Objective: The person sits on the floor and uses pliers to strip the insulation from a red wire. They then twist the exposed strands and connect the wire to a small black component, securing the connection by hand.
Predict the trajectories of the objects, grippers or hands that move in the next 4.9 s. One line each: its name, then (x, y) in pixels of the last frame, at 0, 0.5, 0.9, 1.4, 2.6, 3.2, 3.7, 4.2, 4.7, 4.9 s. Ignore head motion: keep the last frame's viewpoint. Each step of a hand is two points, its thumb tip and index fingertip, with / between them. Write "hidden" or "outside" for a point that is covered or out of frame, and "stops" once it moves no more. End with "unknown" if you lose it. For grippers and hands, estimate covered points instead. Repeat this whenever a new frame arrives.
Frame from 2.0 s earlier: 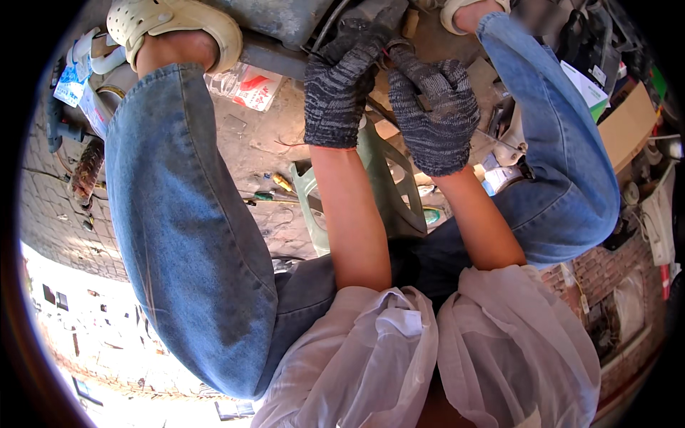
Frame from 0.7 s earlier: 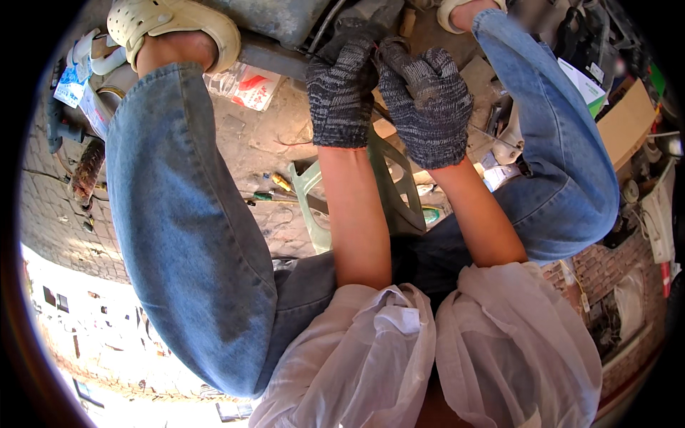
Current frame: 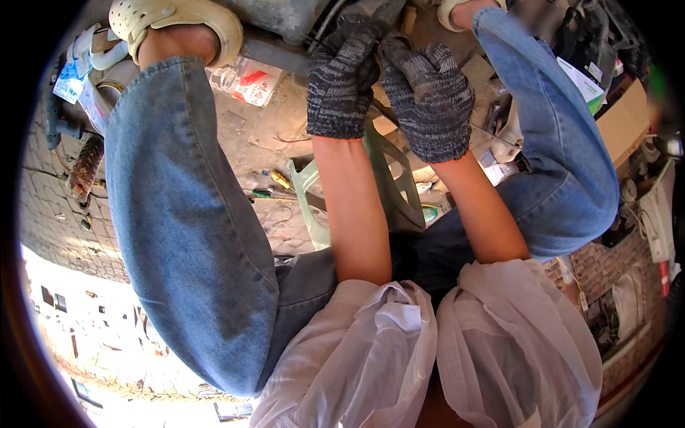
left hand: (370, 33)/(370, 27) (370, 32)/(370, 26) (370, 33)/(371, 27) (370, 34)/(370, 28) (362, 29)/(363, 23) (357, 16)/(360, 12) (367, 34)/(370, 29) stops
right hand: (392, 69)/(388, 48) (397, 65)/(389, 44) (398, 62)/(389, 43) (400, 66)/(399, 47) (398, 64)/(396, 43) (398, 66)/(399, 49) (399, 71)/(402, 57) (398, 70)/(398, 53) (396, 68)/(391, 49) (395, 69)/(391, 48)

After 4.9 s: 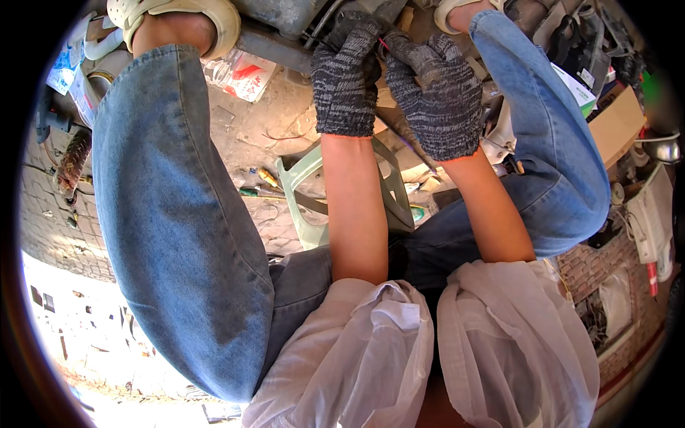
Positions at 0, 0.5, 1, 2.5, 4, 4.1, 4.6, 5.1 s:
right hand: (394, 68)/(391, 46) (397, 67)/(398, 50) (394, 63)/(393, 43) (393, 68)/(393, 49) (394, 72)/(397, 53) (396, 73)/(398, 54) (408, 78)/(408, 61) (398, 69)/(404, 54)

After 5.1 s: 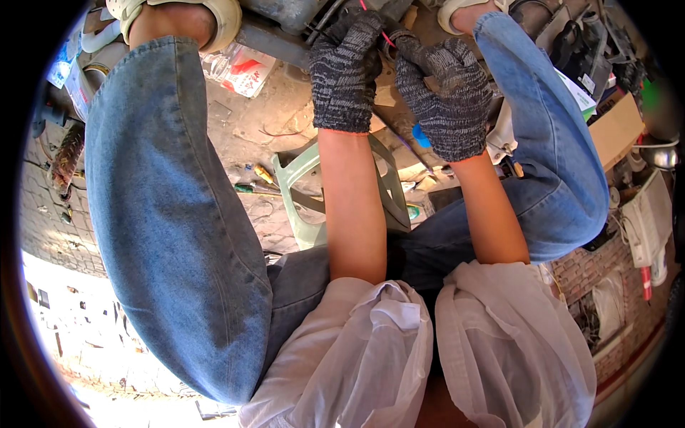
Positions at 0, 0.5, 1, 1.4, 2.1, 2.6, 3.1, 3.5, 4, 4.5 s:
right hand: (402, 68)/(409, 54) (401, 66)/(405, 48) (400, 62)/(403, 45) (399, 63)/(400, 43) (401, 67)/(404, 53) (392, 62)/(392, 40) (401, 65)/(403, 45) (413, 79)/(415, 64) (398, 66)/(412, 55) (397, 61)/(409, 47)

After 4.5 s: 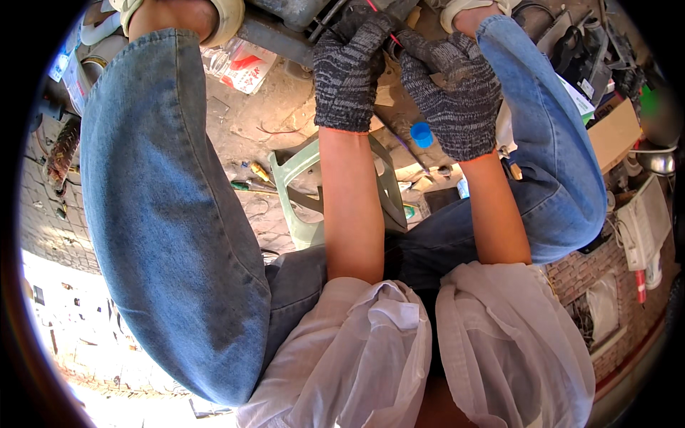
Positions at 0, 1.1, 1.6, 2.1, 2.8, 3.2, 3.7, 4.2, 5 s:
left hand: (382, 26)/(378, 17) (382, 23)/(379, 18) (384, 23)/(386, 22) (386, 19)/(393, 21) (385, 26)/(385, 23) (375, 13)/(382, 13) (383, 23)/(383, 19) (384, 17)/(392, 19) (378, 19)/(387, 16)
right hand: (402, 62)/(414, 48) (408, 62)/(411, 48) (409, 65)/(414, 48) (405, 60)/(410, 46) (407, 64)/(417, 57) (414, 69)/(415, 52) (411, 62)/(417, 49) (408, 60)/(413, 49) (409, 69)/(414, 52)

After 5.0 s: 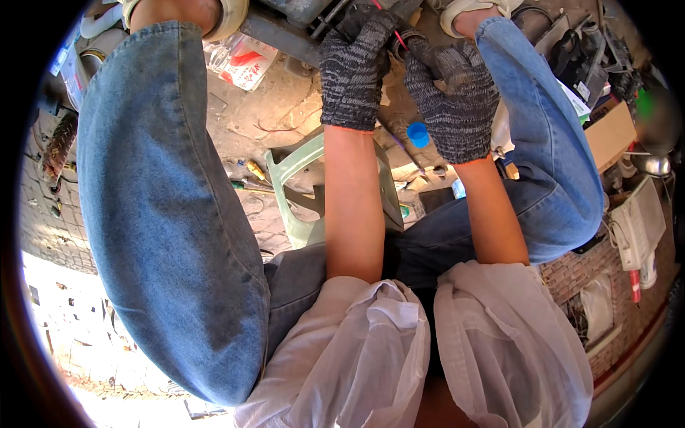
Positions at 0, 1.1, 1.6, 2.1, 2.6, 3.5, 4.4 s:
right hand: (412, 68)/(417, 51) (412, 64)/(417, 54) (422, 58)/(423, 48) (413, 55)/(414, 42) (412, 57)/(414, 42) (418, 56)/(418, 40) (419, 57)/(422, 41)

